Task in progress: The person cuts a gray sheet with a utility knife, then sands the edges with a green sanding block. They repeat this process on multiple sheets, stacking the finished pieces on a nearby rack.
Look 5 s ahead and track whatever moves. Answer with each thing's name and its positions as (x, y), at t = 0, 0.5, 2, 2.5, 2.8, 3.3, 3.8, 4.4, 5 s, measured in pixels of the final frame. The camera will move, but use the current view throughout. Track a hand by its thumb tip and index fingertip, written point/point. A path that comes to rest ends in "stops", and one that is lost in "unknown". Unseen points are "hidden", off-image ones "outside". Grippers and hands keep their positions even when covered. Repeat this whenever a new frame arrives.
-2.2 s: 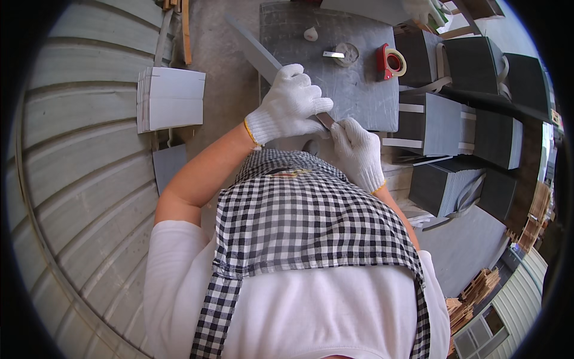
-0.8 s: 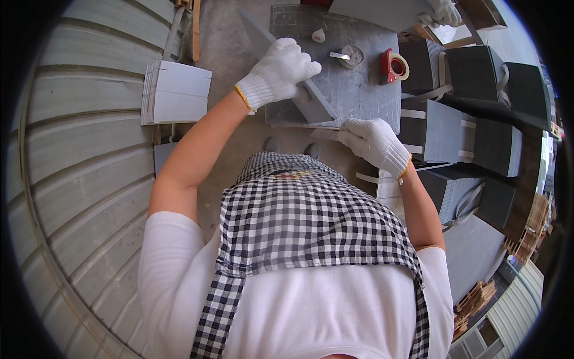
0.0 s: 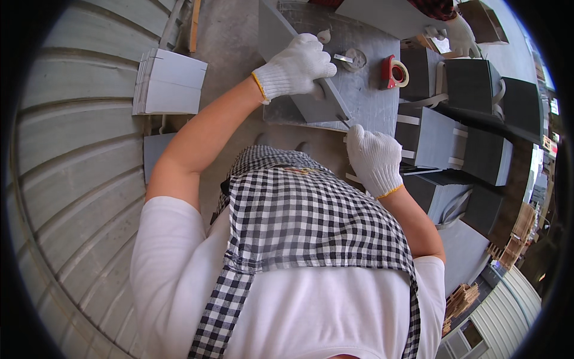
gray square tile: (300, 79) (309, 86) (306, 79) (309, 79) (305, 79) (305, 80) (305, 80) (303, 87) (311, 95)
flat metal blade: (344, 122) (329, 133) (329, 106) (328, 106) (322, 107) (319, 105) (322, 111) (326, 117) (325, 105)
left hand: (318, 83)/(319, 76) (314, 93)/(314, 77) (298, 76)/(314, 69) (305, 83)/(313, 69) (295, 75)/(312, 68) (297, 81)/(311, 71) (296, 81)/(310, 70) (293, 87)/(305, 76) (306, 91)/(310, 82)
right hand: (352, 138)/(359, 140) (336, 143)/(343, 144) (335, 112)/(336, 103) (334, 111)/(336, 103) (329, 112)/(335, 103) (326, 112)/(332, 103) (314, 125)/(316, 119) (317, 119)/(309, 120) (324, 119)/(305, 117)

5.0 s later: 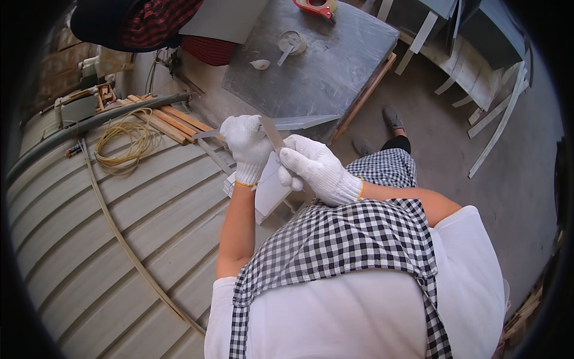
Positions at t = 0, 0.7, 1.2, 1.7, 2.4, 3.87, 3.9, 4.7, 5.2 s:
gray square tile: (280, 125) (275, 122) (277, 120) (276, 122) (274, 124) (271, 142) (270, 143) (266, 139) (270, 135)
flat metal blade: (273, 135) (313, 118) (280, 146) (311, 115) (299, 127) (312, 160) (312, 161) (300, 117) (320, 125)
left hand: (276, 126)/(263, 124) (275, 125)/(263, 122) (272, 123)/(262, 116) (278, 127)/(264, 119) (270, 129)/(261, 124) (275, 160)/(266, 153) (274, 160)/(266, 154) (278, 154)/(266, 146) (281, 142)/(263, 143)
right hand: (282, 144)/(278, 155) (311, 128)/(305, 138) (292, 156)/(288, 169) (310, 126)/(301, 138) (299, 140)/(295, 150) (327, 158)/(330, 174) (326, 160)/(330, 176) (313, 123)/(313, 136) (333, 138)/(332, 139)

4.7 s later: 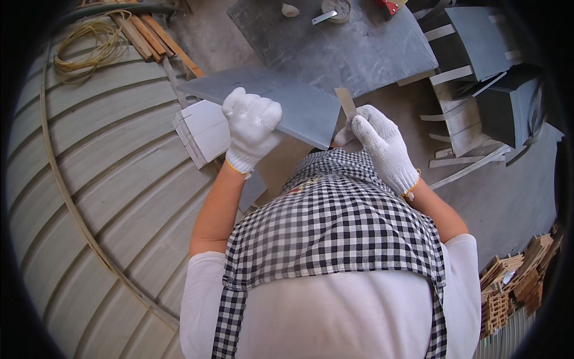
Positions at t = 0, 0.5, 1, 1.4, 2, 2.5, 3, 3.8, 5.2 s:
gray square tile: (280, 100) (290, 99) (292, 102) (295, 97) (295, 94) (269, 87) (271, 105) (342, 153) (522, 85)
flat metal blade: (346, 103) (361, 123) (373, 114) (357, 90) (340, 69) (348, 73) (348, 73) hidden hidden
left hand: (284, 121)/(279, 110) (296, 111)/(280, 105) (305, 112)/(284, 100) (305, 108)/(287, 92) (293, 96)/(283, 88) (260, 84)/(216, 72) (243, 107)/(250, 99) (327, 178)/(328, 168) (518, 71)/(517, 70)
right hand: (355, 117)/(343, 127) (365, 140)/(360, 138) (375, 129)/(369, 127) (368, 100)/(366, 97) (339, 82)/(342, 76) (321, 90)/(315, 98) (319, 100)/(312, 103) (385, 178)/(384, 183) (509, 140)/(505, 139)

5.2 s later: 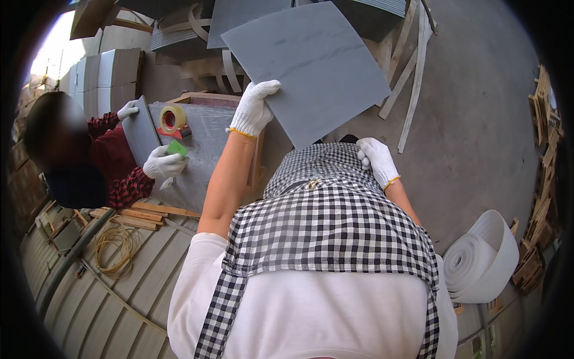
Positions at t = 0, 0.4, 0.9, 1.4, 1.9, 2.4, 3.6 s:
gray square tile: (309, 72) (280, 46) (287, 18) outside (338, 9) (357, 23) (351, 41)
left hand: (276, 82)/(279, 74) (260, 58)/(264, 53) (276, 24)/(280, 26) outside (338, 10)/(335, 11) (361, 33)/(352, 37) (349, 59)/(349, 66)
right hand: (362, 143)/(356, 145) (381, 118)/(378, 128) (402, 83)/(398, 86) (396, 27)/(394, 31) (389, 38)/(386, 39) (377, 54)/(373, 54) (359, 83)/(358, 81)

